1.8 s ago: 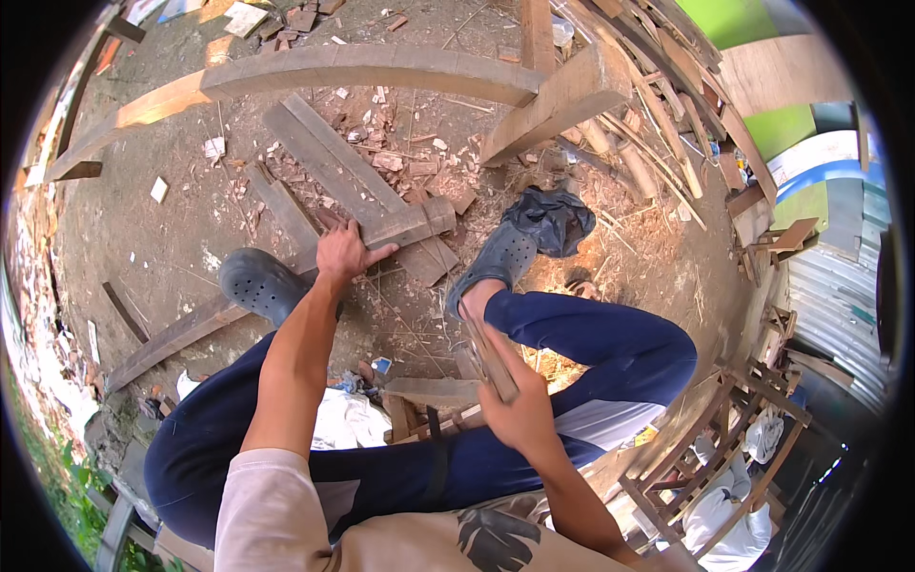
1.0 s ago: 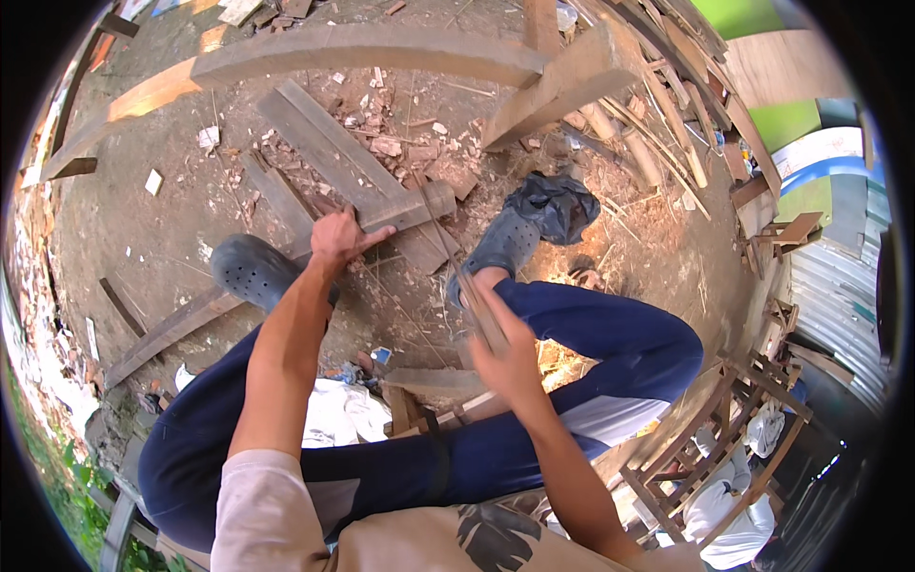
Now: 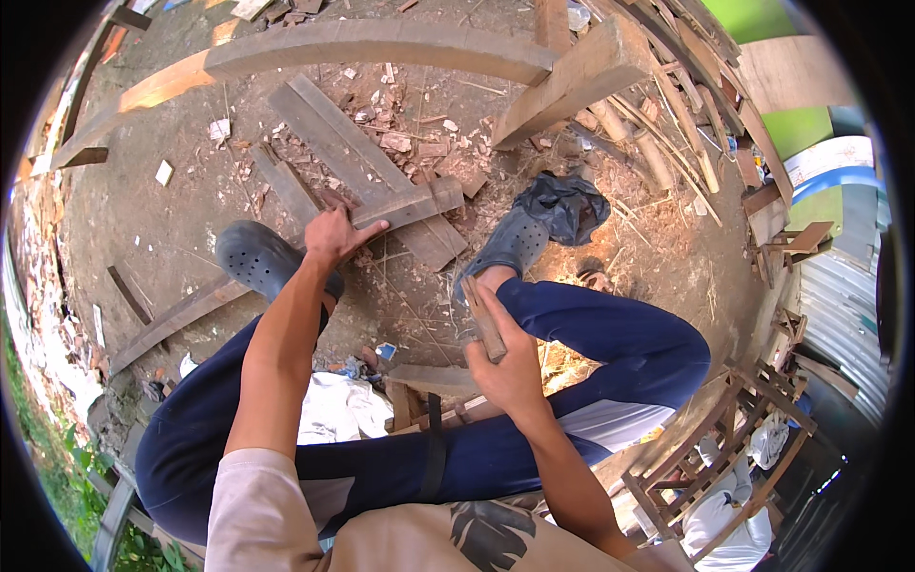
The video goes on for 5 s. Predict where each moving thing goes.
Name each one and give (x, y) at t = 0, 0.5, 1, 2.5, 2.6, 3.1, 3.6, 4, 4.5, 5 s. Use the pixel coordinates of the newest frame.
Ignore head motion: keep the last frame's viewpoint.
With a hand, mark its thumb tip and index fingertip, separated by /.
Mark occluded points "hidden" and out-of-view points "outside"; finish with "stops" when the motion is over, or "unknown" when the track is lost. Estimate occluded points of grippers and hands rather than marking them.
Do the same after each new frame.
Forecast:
hand saw with wooden handle: (463, 272) (452, 246) (467, 299) (458, 277) (445, 233) (447, 303) (456, 270) (472, 302) (447, 224) (558, 298)
long curved wooden beam: (297, 253) (300, 252) (289, 244) (286, 234) (287, 235) (292, 240) (283, 240) (290, 236) (294, 236) (310, 246)
left hand: (385, 226)/(342, 218) (386, 224)/(346, 214) (385, 219)/(337, 228) (383, 210)/(338, 225) (386, 211)/(340, 227) (383, 208)/(339, 220) (382, 207)/(338, 224) (381, 210)/(338, 226) (381, 208)/(337, 224) (376, 187)/(355, 169)
right hand: (475, 341)/(483, 282) (464, 311)/(471, 258) (481, 359)/(488, 301) (470, 337)/(474, 282) (459, 301)/(464, 253) (444, 378)/(457, 318) (470, 338)/(476, 277) (479, 354)/(485, 298) (460, 300)/(468, 245) (569, 385)/(588, 328)

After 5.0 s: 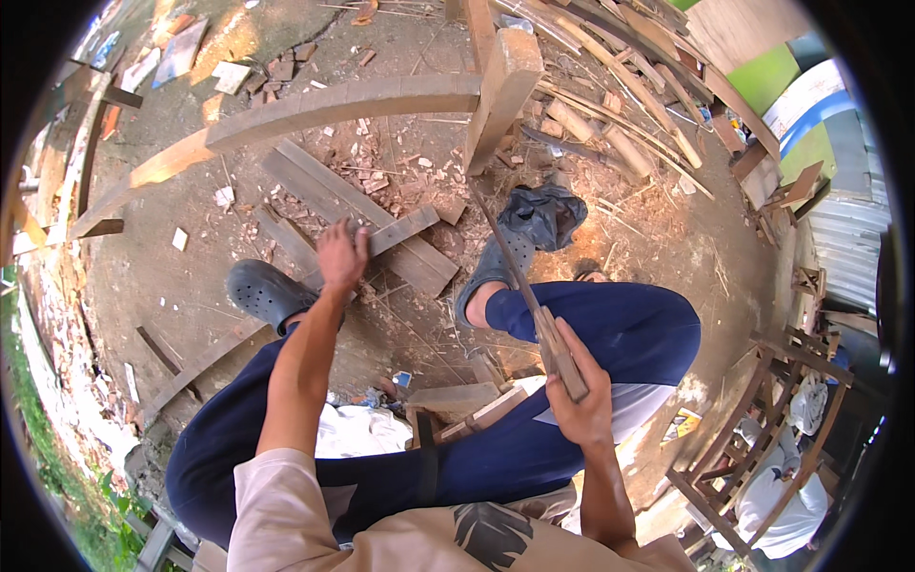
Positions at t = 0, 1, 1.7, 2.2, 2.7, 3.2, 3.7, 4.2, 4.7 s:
hand saw with wooden handle: (529, 297) (517, 266) (503, 276) (467, 275) (475, 278) (466, 278) (459, 292) (456, 294) (436, 278)
long curved wooden beam: (306, 285) (260, 338) (260, 338) (249, 348) (259, 318) (260, 309) (269, 323) stops
left hand: (368, 230)/(347, 217) (456, 280)/(452, 243) (408, 268)/(418, 245) (373, 265)/(341, 243) (384, 255)/(361, 249) (386, 258)/(352, 258) (395, 274)/(355, 254) stops
right hand: (555, 377)/(563, 320) (540, 340)/(542, 288) (521, 345)/(527, 289) (495, 344)/(498, 289) (504, 351)/(504, 298) (495, 352)/(495, 299) (490, 355)/(488, 305) (482, 355)/(483, 308) (449, 334)/(453, 287)

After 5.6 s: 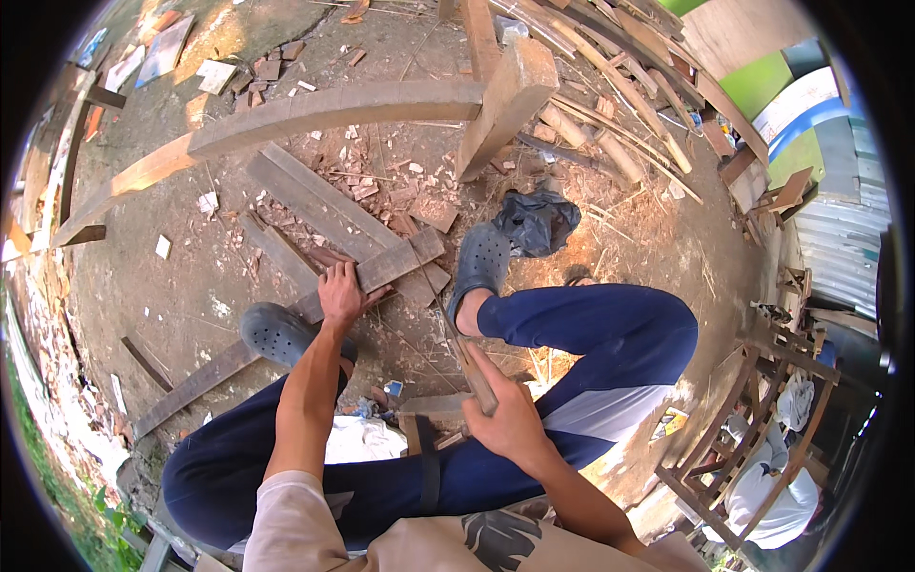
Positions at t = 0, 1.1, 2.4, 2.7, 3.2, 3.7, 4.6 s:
hand saw with wooden handle: (455, 332) (430, 270) (431, 281) (432, 275) (451, 332) (429, 285) (432, 280)
right hand: (465, 385)/(470, 328) (454, 344)/(455, 295) (444, 341)/(449, 292) (456, 339)/(457, 289) (461, 377)/(464, 321) (447, 348)/(449, 297) (454, 352)/(456, 302)

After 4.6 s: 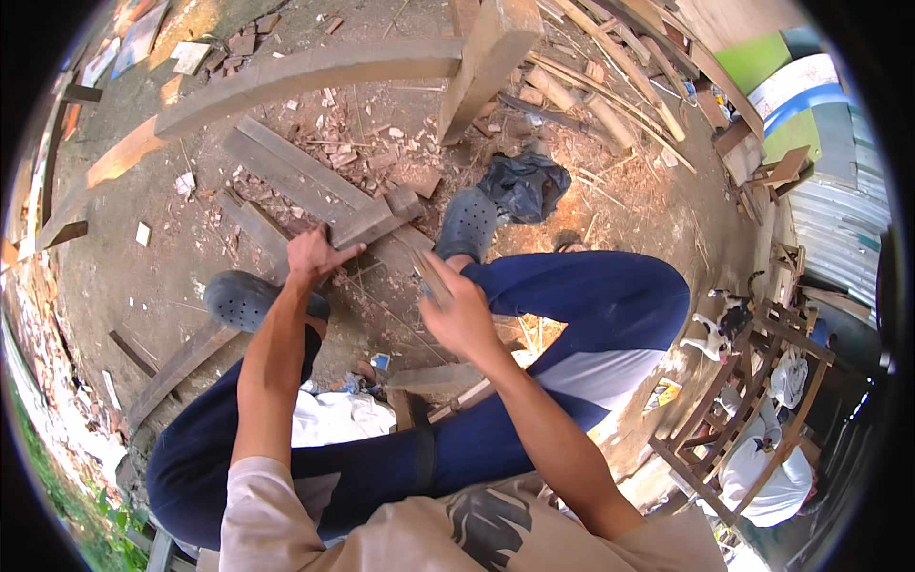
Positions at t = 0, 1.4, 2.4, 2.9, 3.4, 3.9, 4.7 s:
hand saw with wooden handle: (410, 247) (428, 297) (514, 309) (468, 295) (435, 296) (431, 293) (425, 285)
long curved wooden beam: (276, 289) (278, 294) (276, 282) (277, 284) (267, 288) (261, 284) (251, 312)
left hand: (363, 249)/(322, 234) (363, 257)/(323, 239) (356, 230)/(321, 206) (374, 240)/(329, 197) (350, 239)/(315, 236) (340, 225)/(302, 218) (300, 231)/(273, 246)
right hand: (436, 322)/(437, 269) (461, 370)/(459, 316) (533, 387)/(543, 326) (496, 369)/(500, 310) (467, 368)/(465, 311) (466, 365)/(457, 315) (475, 377)/(481, 370)

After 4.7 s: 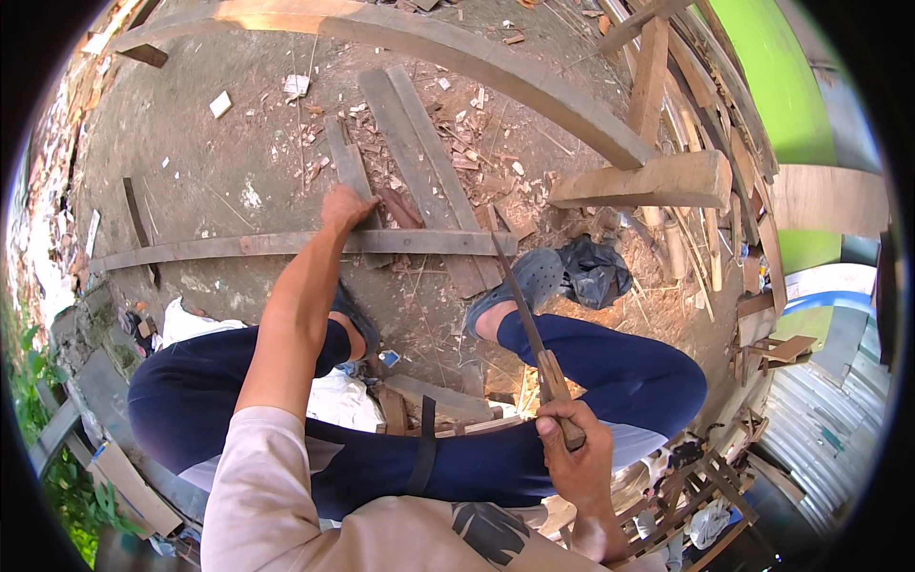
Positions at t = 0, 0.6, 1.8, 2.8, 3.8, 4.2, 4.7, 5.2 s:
hand saw with wooden handle: (529, 326) (490, 195) (585, 278) (561, 295) (557, 288) (556, 284) (527, 310) (525, 323)
long curved wooden beam: (296, 243) (296, 243) (311, 233) (326, 244) (318, 230) (311, 214) (316, 222) (320, 223)
short narrow grey plank: (353, 186) (342, 179) (428, 194) stops
left hand: (381, 199)/(343, 196) (372, 204)/(324, 192) (426, 250)/(386, 208) (432, 259)/(401, 218) (399, 245)/(390, 201) (395, 233)/(390, 204) (409, 240)/(388, 211) (410, 242)/(389, 200)
right hand: (539, 421)/(541, 416) (483, 270)/(478, 256) (587, 340)/(583, 328) (559, 356)/(578, 330) (552, 350)/(571, 323) (553, 350)/(569, 323) (515, 391)/(544, 346) (508, 401)/(540, 356)

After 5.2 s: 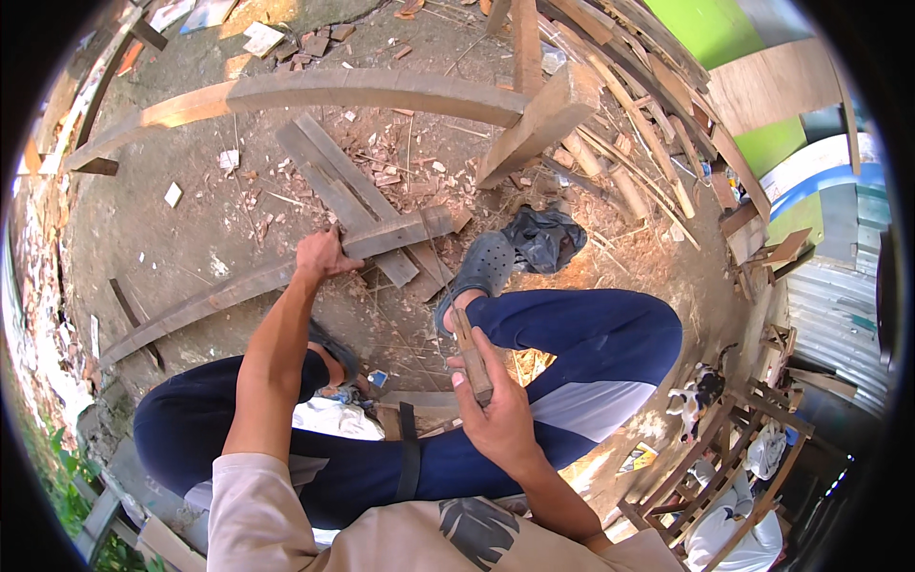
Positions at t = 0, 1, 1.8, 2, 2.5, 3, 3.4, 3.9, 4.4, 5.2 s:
hand saw with wooden handle: (450, 300) (434, 257) (438, 268) (433, 259) (430, 249) (431, 257) (441, 283) (442, 278) (432, 236) (438, 260)
left hand: (360, 266)/(333, 235) (380, 250)/(326, 220) (370, 254)/(329, 248) (373, 250)/(328, 252) (367, 249)/(326, 246) (367, 253)/(322, 246) (369, 253)/(325, 250) (374, 252)/(329, 251) (377, 253)/(334, 246) (370, 258)/(327, 244)
right hand: (457, 378)/(477, 327) (425, 321)/(445, 277) (441, 313)/(457, 277) (436, 305)/(451, 272) (431, 307)/(446, 260) (435, 319)/(447, 265) (448, 352)/(460, 303) (468, 342)/(466, 293) (442, 294)/(450, 251) (444, 322)/(452, 276)

